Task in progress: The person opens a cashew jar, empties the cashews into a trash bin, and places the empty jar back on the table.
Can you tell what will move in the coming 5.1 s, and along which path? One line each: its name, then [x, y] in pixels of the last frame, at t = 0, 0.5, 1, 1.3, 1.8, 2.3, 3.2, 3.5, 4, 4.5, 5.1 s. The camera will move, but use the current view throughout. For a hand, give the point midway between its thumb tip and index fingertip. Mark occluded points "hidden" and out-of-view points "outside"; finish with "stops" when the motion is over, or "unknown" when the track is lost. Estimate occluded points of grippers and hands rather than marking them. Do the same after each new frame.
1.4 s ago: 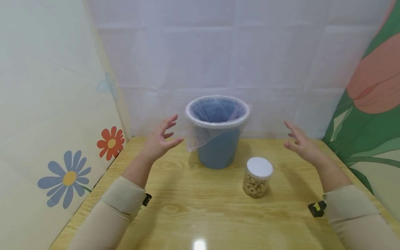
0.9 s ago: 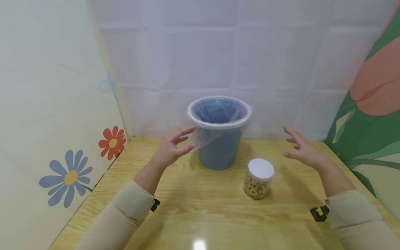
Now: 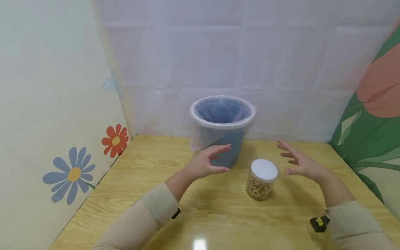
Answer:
clear plastic cashew jar: [261, 185] [261, 185] [261, 185] [261, 185] [261, 185] [260, 186] [259, 185] [258, 182] [253, 175] [246, 173] [241, 169]
white round jar lid: [264, 169] [264, 169] [264, 169] [264, 169] [264, 169] [264, 170] [263, 168] [262, 164] [257, 158] [249, 155] [242, 150]
left hand: [222, 158] [232, 162] [239, 163] [242, 165] [247, 170] [248, 170] [251, 175] [250, 172] [243, 166] [235, 165] [230, 160]
right hand: [274, 155] [271, 159] [267, 164] [265, 166] [263, 170] [261, 173] [258, 175] [258, 172] [252, 167] [244, 164] [238, 161]

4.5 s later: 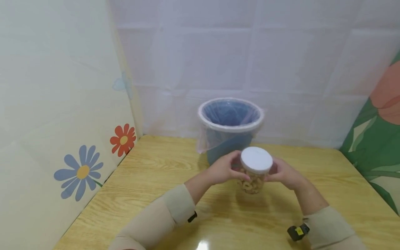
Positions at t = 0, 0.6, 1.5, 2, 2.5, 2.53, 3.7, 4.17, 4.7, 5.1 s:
clear plastic cashew jar: [254, 177] [248, 173] [247, 170] [248, 171] [248, 173] stops
white round jar lid: [256, 159] [250, 154] [248, 151] [249, 152] [248, 154] stops
left hand: [242, 168] [237, 163] [235, 161] [237, 162] [236, 153] [236, 153] [241, 156] stops
right hand: [252, 168] [245, 165] stops

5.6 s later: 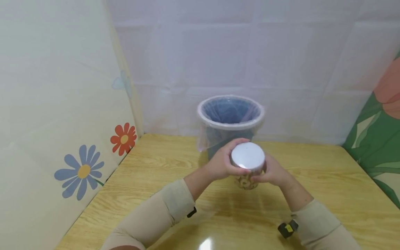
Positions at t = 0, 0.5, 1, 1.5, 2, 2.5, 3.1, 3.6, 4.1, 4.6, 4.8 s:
left hand: [242, 156] [240, 154] [233, 157] [236, 161] [236, 158] [236, 157] [236, 154] [235, 156] [234, 154] [237, 159] [237, 159]

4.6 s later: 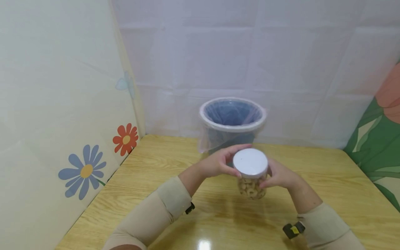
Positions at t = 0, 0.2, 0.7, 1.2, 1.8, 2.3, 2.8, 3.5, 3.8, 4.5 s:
clear plastic cashew jar: [252, 182] [252, 181] [251, 176] [251, 172] [252, 177] [250, 180] [248, 180] [246, 170] [247, 168] [248, 179]
white round jar lid: [251, 162] [251, 161] [250, 156] [251, 152] [253, 155] [249, 159] [247, 160] [246, 149] [246, 148] [249, 157]
left hand: [239, 161] [239, 161] [239, 156] [241, 152] [235, 153] [236, 154] [236, 156] [237, 149] [236, 148] [235, 152]
right hand: [246, 170] [246, 169] [246, 165] [245, 161] [248, 164] [245, 169] [243, 168] [240, 158] [241, 157] [243, 167]

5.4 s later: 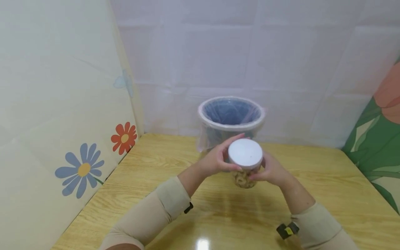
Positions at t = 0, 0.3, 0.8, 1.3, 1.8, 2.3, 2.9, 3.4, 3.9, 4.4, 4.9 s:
clear plastic cashew jar: [246, 174] [246, 175] [246, 180] [246, 177] [245, 171] [243, 168] [243, 167] [245, 167] [249, 165] [254, 161] [258, 160]
white round jar lid: [245, 153] [246, 154] [246, 160] [245, 156] [244, 150] [242, 148] [241, 147] [239, 145] [233, 146] [226, 148] [226, 153]
left hand: [235, 151] [233, 148] [234, 153] [236, 154] [235, 150] [233, 148] [233, 147] [230, 145] [224, 145] [217, 147] [218, 153]
right hand: [241, 161] [241, 163] [242, 168] [241, 165] [240, 160] [237, 159] [236, 158] [237, 159] [241, 159] [246, 157] [251, 155]

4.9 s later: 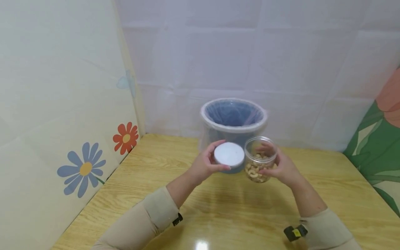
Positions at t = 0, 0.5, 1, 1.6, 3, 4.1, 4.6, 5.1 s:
clear plastic cashew jar: [260, 161] [263, 158] [265, 158] [266, 157] [269, 155] stops
white round jar lid: [229, 154] [232, 166] [232, 177] [231, 185] [229, 193] stops
left hand: [220, 154] [224, 166] [225, 177] [224, 184] [221, 192] [219, 193] [220, 185] [212, 139]
right hand: [253, 157] [257, 155] [259, 155] [260, 154] [263, 152] [263, 150] stops

